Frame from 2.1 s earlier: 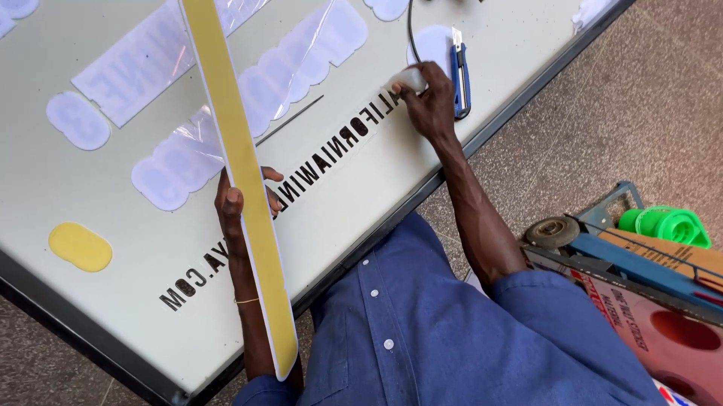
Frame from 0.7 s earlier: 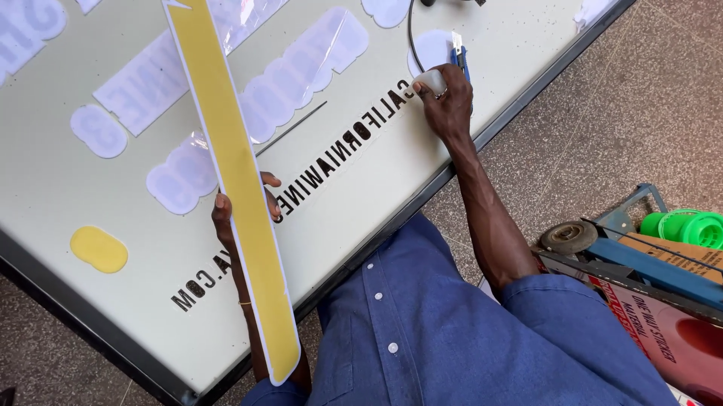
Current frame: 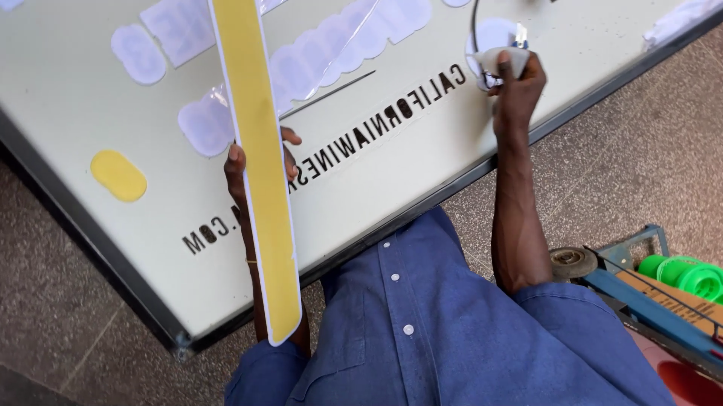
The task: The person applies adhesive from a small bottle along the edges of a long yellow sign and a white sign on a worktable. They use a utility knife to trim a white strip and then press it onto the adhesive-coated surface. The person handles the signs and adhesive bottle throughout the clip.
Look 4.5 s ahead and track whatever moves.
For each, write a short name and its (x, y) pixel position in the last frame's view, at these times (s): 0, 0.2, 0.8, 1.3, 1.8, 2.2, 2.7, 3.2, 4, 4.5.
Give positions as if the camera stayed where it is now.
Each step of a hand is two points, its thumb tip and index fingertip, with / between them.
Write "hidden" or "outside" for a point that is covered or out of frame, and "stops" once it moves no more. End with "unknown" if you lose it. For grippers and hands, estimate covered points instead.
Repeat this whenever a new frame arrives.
long yellow and white sign strip: (259, 141) (232, 157) (209, 165) (216, 159) (222, 166) (222, 169) (227, 168) (230, 173) stops
small translucent adhesive bottle: (500, 62) (513, 59) (422, 90) (427, 102) (427, 103) (429, 107) (412, 106) (405, 101) (385, 108) (385, 112)
left hand: (235, 148)/(284, 139) (200, 159)/(256, 158) (176, 168)/(236, 151) (185, 165)/(246, 151) (192, 170)/(240, 152) (194, 169)/(237, 151) (201, 169)/(243, 149) (203, 167)/(250, 150) (209, 167)/(245, 145) (209, 168)/(241, 142)
right hand: (503, 52)/(503, 55) (524, 50)/(512, 45) (405, 90)/(421, 84) (410, 101)/(426, 96) (412, 98)/(427, 95) (413, 104)/(426, 100) (394, 104)/(410, 99) (389, 101)/(404, 99) (368, 111)/(384, 111) (368, 115)/(390, 115)

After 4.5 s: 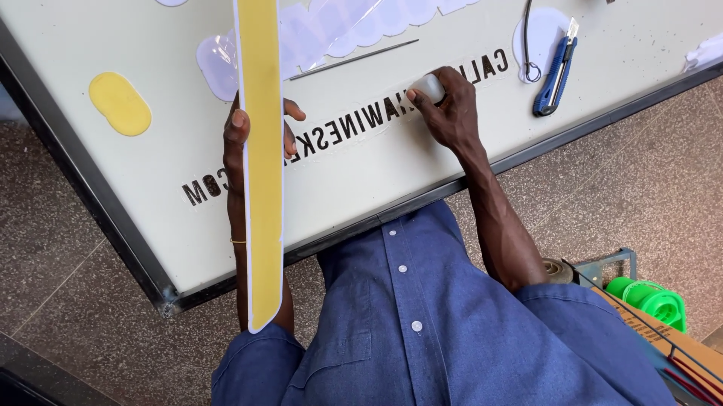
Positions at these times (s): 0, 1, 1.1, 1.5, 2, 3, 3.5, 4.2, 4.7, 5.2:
long yellow and white sign strip: (263, 126) (263, 127) (262, 126) (239, 152) (241, 151) (237, 156) (237, 155) (235, 163) (237, 165) (233, 169)
small translucent adhesive bottle: (426, 89) (436, 95) (435, 90) (410, 86) (410, 110) (385, 104) (381, 97) (359, 112) (358, 116) (342, 119)
left hand: (243, 113)/(277, 92) (242, 111)/(281, 100) (242, 114)/(277, 91) (200, 110)/(268, 126) (205, 105)/(269, 118) (200, 108)/(262, 108) (198, 108)/(264, 118) (195, 110)/(262, 118) (197, 113)/(263, 120) (189, 113)/(256, 116)
right hand: (409, 89)/(429, 94) (418, 94)/(436, 93) (417, 89)/(434, 91) (392, 86)/(407, 81) (394, 113)/(410, 103) (368, 109)/(385, 101) (363, 101)/(379, 91) (342, 119)/(359, 106) (340, 124)/(355, 113) (325, 127)/(339, 113)

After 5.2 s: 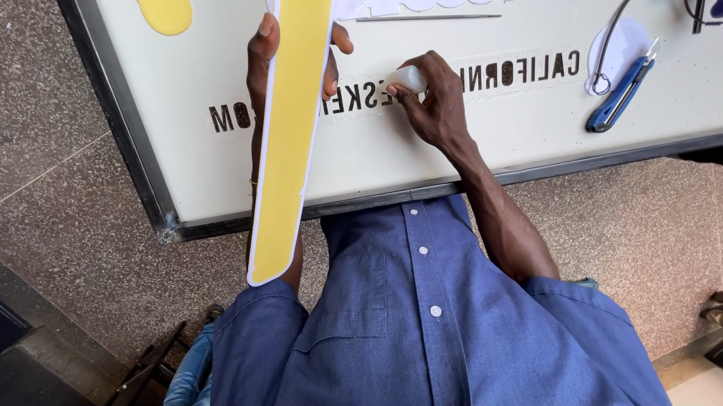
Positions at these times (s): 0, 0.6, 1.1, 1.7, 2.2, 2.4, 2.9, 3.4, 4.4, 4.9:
long yellow and white sign strip: (295, 101) (297, 100) (290, 102) (290, 103) (285, 102) (281, 103) (266, 122) (226, 183) (215, 190) (215, 189)
small translucent adhesive bottle: (407, 80) (414, 94) (390, 84) (389, 87) (368, 83) (367, 87) (366, 103) (325, 89) (282, 100) (253, 96)
left hand: (268, 21)/(333, 48) (274, 23)/(340, 37) (265, 24)/(330, 41) (262, 25)/(327, 51) (259, 21)/(321, 32) (251, 18)/(316, 37) (238, 54)/(274, 54) (194, 170)/(226, 130) (178, 180)/(224, 150) (179, 174)/(217, 139)
right hand: (388, 84)/(404, 73) (394, 97)/(412, 84) (371, 89)/(388, 76) (370, 92)/(388, 80) (351, 89)/(369, 77) (350, 92)/(367, 79) (347, 111)/(363, 99) (306, 102)/(322, 83) (263, 115)/(277, 96) (234, 113)/(250, 89)

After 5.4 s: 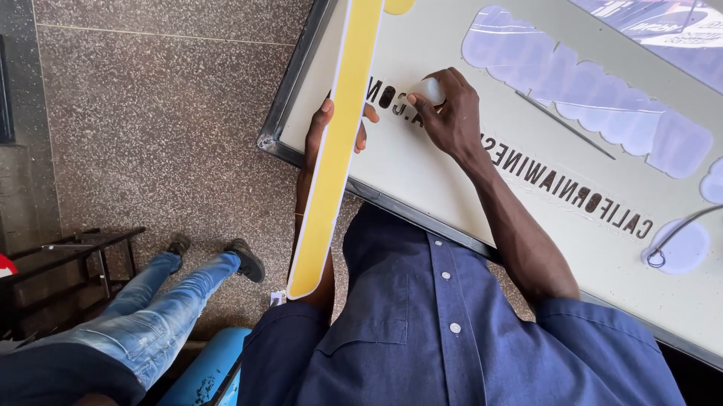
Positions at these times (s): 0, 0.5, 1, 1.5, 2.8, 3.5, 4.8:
long yellow and white sign strip: (340, 126) (335, 120) (333, 118) (338, 119) (352, 123) (347, 115) (454, 14)
small translucent adhesive bottle: (426, 92) (399, 87) (401, 82) (463, 58) (490, 133) (501, 102) hidden
left hand: (328, 102)/(369, 104) (313, 98)/(357, 111) (312, 99)/(354, 113) (318, 102)/(357, 114) (334, 109)/(371, 119) (313, 99)/(371, 109) (451, 33)/outside
right hand: (407, 93)/(422, 89) (382, 91)/(398, 85) (384, 85)/(401, 80) (448, 54)/(459, 57) (474, 129)/(491, 135) (485, 113)/(503, 97) (597, 205)/(598, 183)

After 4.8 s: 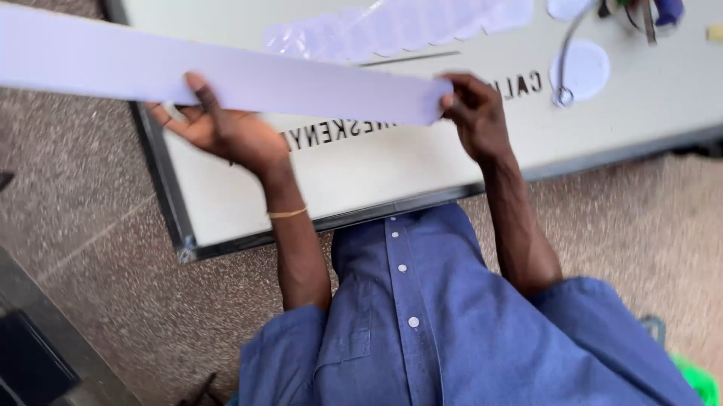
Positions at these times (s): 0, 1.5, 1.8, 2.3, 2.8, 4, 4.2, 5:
long yellow and white sign strip: (186, 70) (406, 102) (400, 101) (399, 89) (401, 97) stops
left hand: (193, 84)/(144, 95) (342, 123)/(315, 128) (347, 116)/(323, 119) (350, 101)/(326, 103) (351, 113)/(328, 116) (346, 118)/(320, 119) (347, 116)/(320, 117) (351, 115)/(325, 116)
right hand: (444, 99)/(439, 81) (567, 89)/(565, 35) (554, 91)/(555, 42) (550, 92)/(549, 47) (554, 93)/(550, 51) (553, 91)/(547, 52) stops

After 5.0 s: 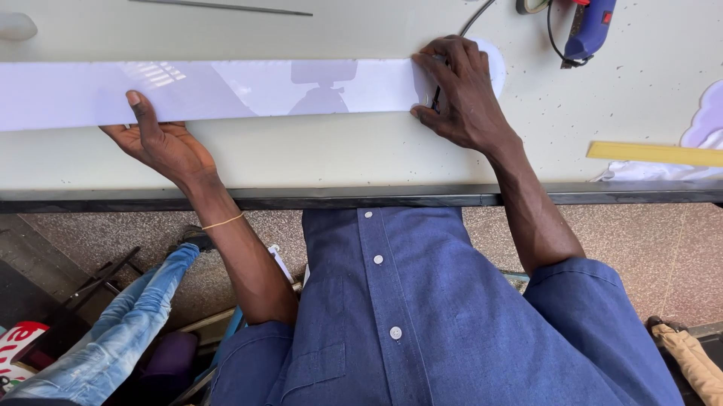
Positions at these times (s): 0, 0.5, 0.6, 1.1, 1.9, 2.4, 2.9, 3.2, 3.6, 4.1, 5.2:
left hand: (137, 94)/(95, 90) (137, 101)/(104, 98) (137, 102)/(102, 99) (140, 109)/(105, 105) (145, 106)/(114, 105) (144, 101)/(108, 102) (144, 98)/(109, 96) (144, 98)/(103, 98) (144, 97)/(102, 99) (146, 96)/(108, 98) (146, 89)/(109, 89)
right hand: (416, 110)/(417, 59) (415, 109)/(416, 58) (415, 110)/(415, 59) (413, 109)/(414, 59) (412, 110)/(413, 59) (412, 108)/(412, 59) (412, 109)/(412, 61) (412, 110)/(410, 62) (412, 110)/(409, 64) (413, 109)/(409, 62) (398, 105)/(408, 63)

